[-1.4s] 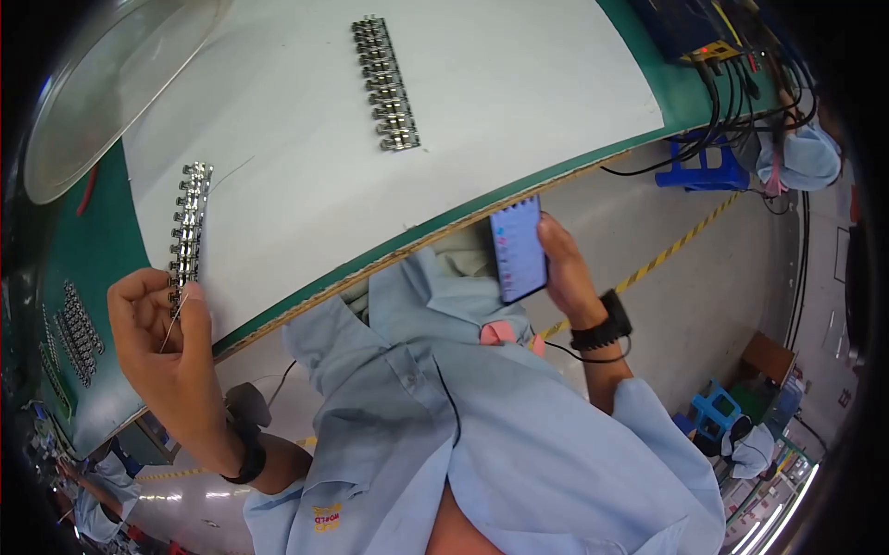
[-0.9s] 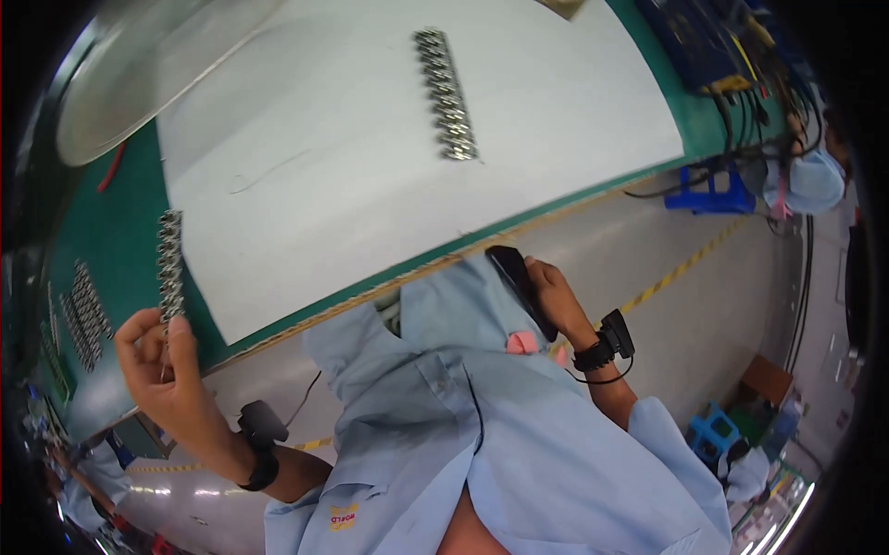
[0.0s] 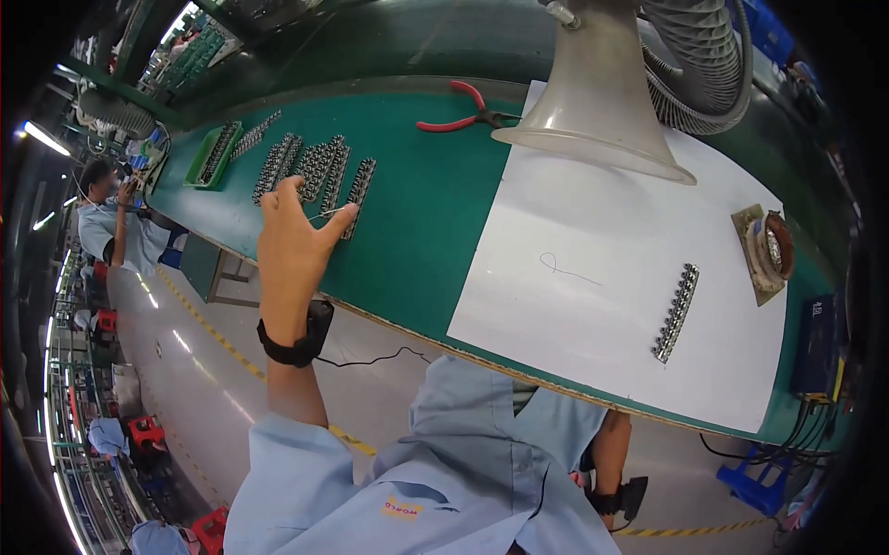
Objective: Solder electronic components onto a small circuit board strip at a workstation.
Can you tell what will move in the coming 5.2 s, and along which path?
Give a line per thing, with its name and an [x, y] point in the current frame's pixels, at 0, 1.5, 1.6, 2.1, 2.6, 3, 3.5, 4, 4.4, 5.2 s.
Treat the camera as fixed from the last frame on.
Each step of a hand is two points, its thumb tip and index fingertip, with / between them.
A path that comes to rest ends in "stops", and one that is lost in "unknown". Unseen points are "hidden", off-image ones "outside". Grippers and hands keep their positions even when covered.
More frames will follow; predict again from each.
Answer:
circuit board strip with metal connectors: [358, 197] [282, 157] stops
circuit board strip with metal connectors: [676, 314] [676, 314] [655, 302] [582, 273] stops
piece of solder wire: [325, 214] hidden [556, 303] [539, 342] [568, 364] [568, 364] [533, 318] hidden hidden [510, 280]
left hand: [349, 206]/[303, 189] [519, 299]/[512, 310] [527, 305]/[524, 323] [543, 335]/[538, 336] [564, 365]/[559, 358] [551, 369]/[549, 357] [535, 312]/[518, 313] [489, 266]/[475, 281] [498, 270]/[483, 279] [493, 269]/[483, 272]
right hand: [620, 412]/[614, 416] [667, 370]/[702, 310] [643, 362]/[676, 297] [593, 355]/[615, 304] [590, 384]/[595, 356] [606, 389]/[613, 357] [663, 376]/[678, 367] unknown

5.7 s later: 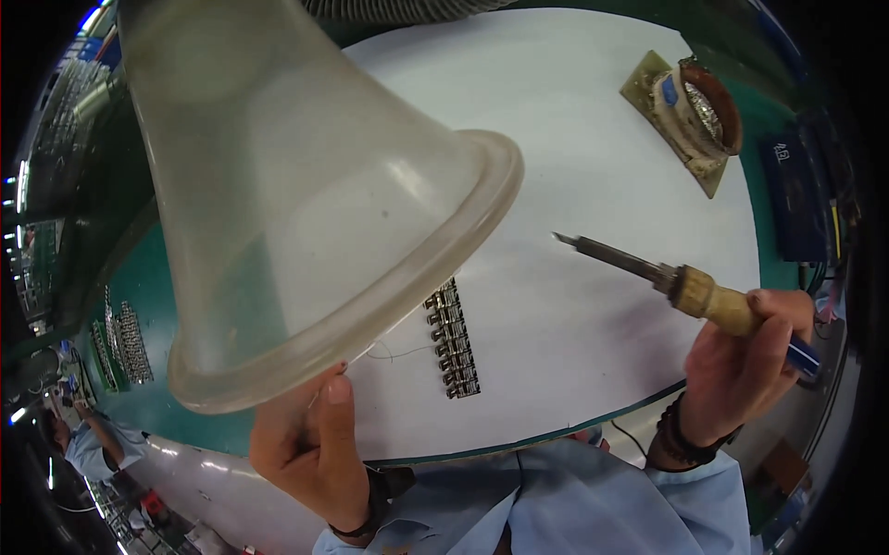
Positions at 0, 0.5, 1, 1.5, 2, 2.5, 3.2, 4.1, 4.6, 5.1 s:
circuit board strip with metal connectors: [450, 330] [450, 330] [450, 330] [474, 269] [464, 307] [442, 318] stops
piece of solder wire: [347, 365] [427, 334] [426, 374] [409, 376] [391, 379] [413, 394] hidden hidden hidden [426, 372]
soldering iron with blue handle: [706, 298] [688, 282] [621, 307] [581, 360] [579, 284] [731, 256] [641, 322] hidden hidden [728, 218]
left hand: [332, 381]/[324, 370] [415, 366]/[394, 404] [426, 395]/[403, 423] [382, 413]/[377, 429] [403, 420]/[374, 433] [416, 416]/[389, 442] [430, 391]/[403, 418] [425, 379]/[399, 410] [434, 382]/[406, 410] [435, 392]/[408, 419]
right hand: [791, 321]/[767, 293] [740, 353]/[742, 276] [681, 396]/[688, 345] [515, 390]/[525, 367] [474, 396]/[505, 374] [702, 444]/[725, 327] [690, 389]/[695, 303] [627, 355]/[642, 285] [661, 370]/[687, 303] [845, 252]/[806, 192]

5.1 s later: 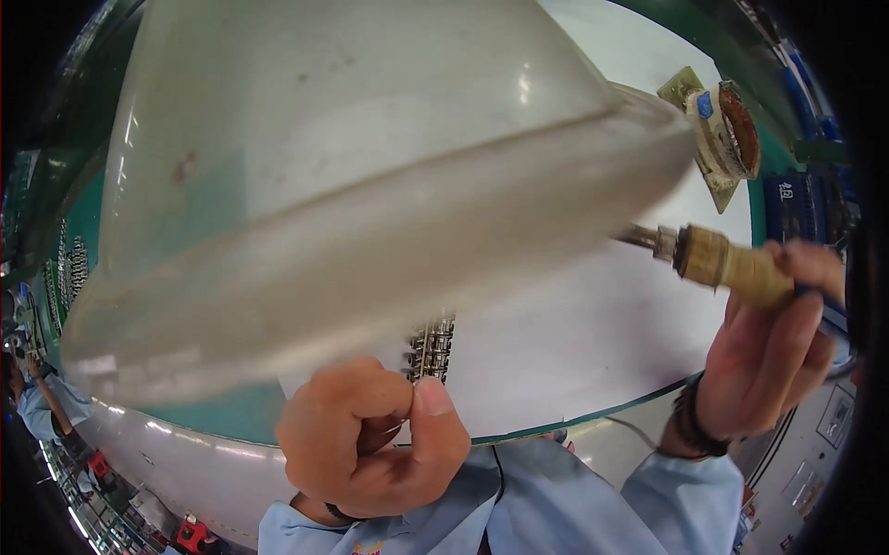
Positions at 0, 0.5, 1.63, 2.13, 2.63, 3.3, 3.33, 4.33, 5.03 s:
piece of solder wire: [422, 361] [402, 369] [414, 344] [420, 335] [432, 340] [432, 332] [433, 332] [407, 314] [403, 311]
soldering iron with blue handle: [722, 264] [646, 227] [631, 197] [617, 194] [633, 208] [620, 205] [621, 205] [603, 190] [591, 185]
left hand: [430, 382]/[400, 408] [404, 397]/[374, 427] [418, 370]/[391, 396] [428, 366]/[402, 392] [436, 372]/[411, 398] [437, 360]/[412, 387] [438, 360]/[413, 386] [416, 346]/[387, 371] [414, 343]/[387, 367]
right hand: [814, 311]/[789, 257] [739, 212]/[699, 195] [687, 162]/[671, 175] [684, 168]/[663, 173] [724, 201]/[688, 180] [698, 199]/[670, 179] [698, 198]/[671, 179] [694, 183]/[663, 163] [681, 179]/[652, 157]

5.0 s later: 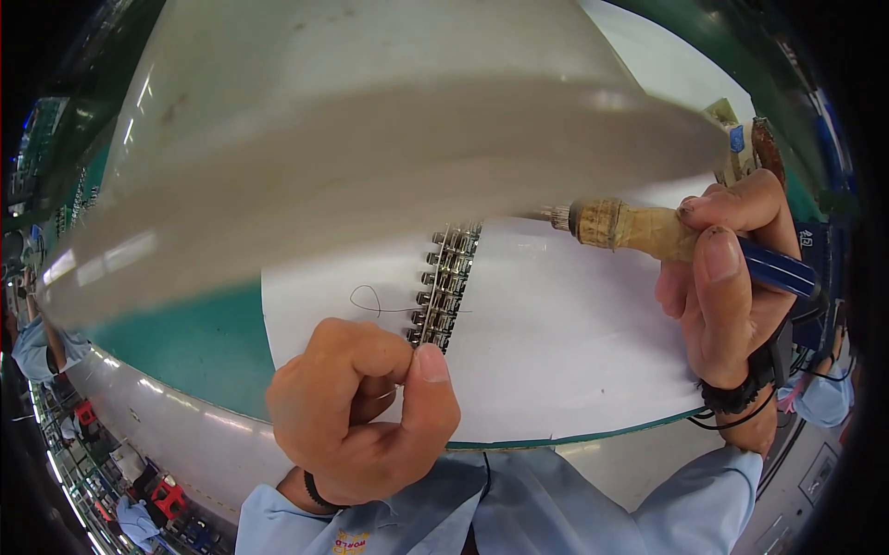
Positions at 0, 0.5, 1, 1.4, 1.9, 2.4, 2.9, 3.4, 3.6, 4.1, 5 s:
piece of solder wire: [426, 322] [411, 331] [405, 313] [362, 285] [395, 291] [369, 273] [388, 290] [417, 299] [428, 302] [422, 289] [419, 295]
soldering iron with blue handle: [632, 229] [644, 231] [625, 227] [585, 194] [614, 211] [585, 186] [604, 215] [641, 247] [632, 236] [619, 227] [636, 246]
left hand: [432, 354]/[404, 375] [412, 358]/[383, 388] [408, 344]/[372, 372] [370, 322]/[337, 348] [399, 326]/[369, 353] [373, 311]/[341, 335] [395, 324]/[365, 353] unknown
right hand: [719, 243]/[694, 211] [746, 249]/[713, 217] [727, 256]/[705, 222] [701, 217]/[679, 185] [725, 241]/[696, 198] [706, 209]/[679, 173] [705, 253]/[687, 207] [726, 282]/[710, 238] [725, 266]/[706, 229] [710, 248]/[692, 219] [737, 277]/[713, 235]

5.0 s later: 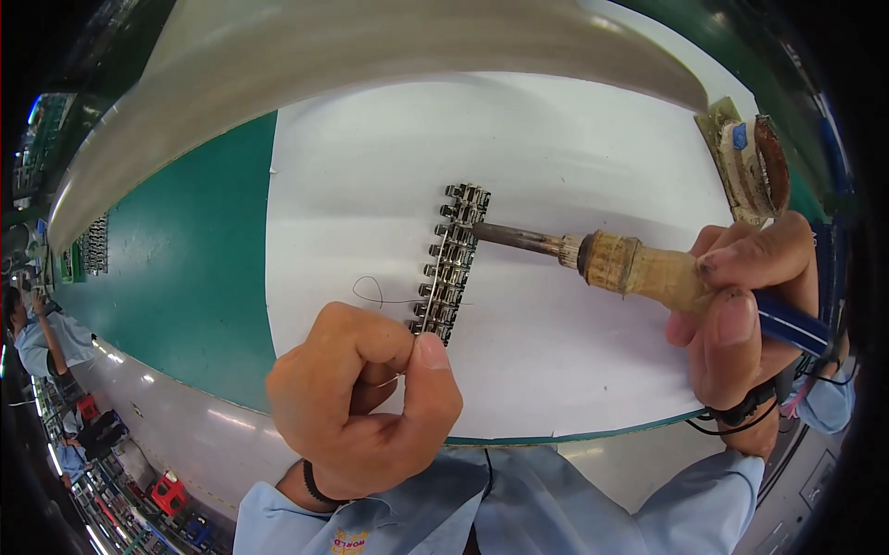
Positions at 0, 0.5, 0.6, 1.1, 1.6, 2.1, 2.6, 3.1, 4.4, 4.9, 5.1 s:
piece of solder wire: [426, 311] [397, 302] [391, 300] [393, 295] [390, 304] [381, 301] [394, 302] [386, 288] [428, 344] [434, 329] [436, 326]
soldering iron with blue handle: [642, 269] [591, 264] [587, 265] [576, 274] [595, 271] [571, 267] [596, 264] [566, 256] [626, 399] [629, 365] [624, 360]
right hand: [739, 306]/[719, 257] [688, 331]/[684, 257] [685, 327]/[685, 253] [656, 331]/[672, 257] [700, 316]/[698, 254] [680, 318]/[675, 251] [698, 318]/[691, 249] [680, 304]/[666, 239] [651, 489]/[675, 422] [674, 439]/[700, 384] [668, 429]/[693, 381]

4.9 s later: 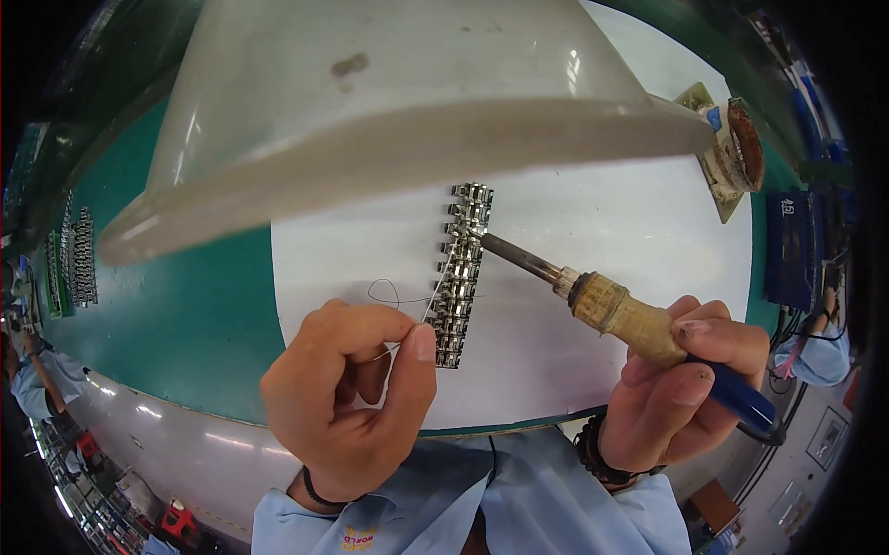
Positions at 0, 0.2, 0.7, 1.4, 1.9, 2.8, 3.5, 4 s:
soldering iron with blue handle: [625, 316] [619, 311] [608, 300] [598, 357] [590, 344] [619, 323] [607, 315] [632, 355]
right hand: [682, 379]/[697, 327] [674, 370]/[689, 325] [664, 349]/[682, 305] [639, 427]/[663, 368] [597, 401]/[648, 356] [684, 355]/[691, 323] [665, 342]/[678, 310] [703, 390]/[689, 353]

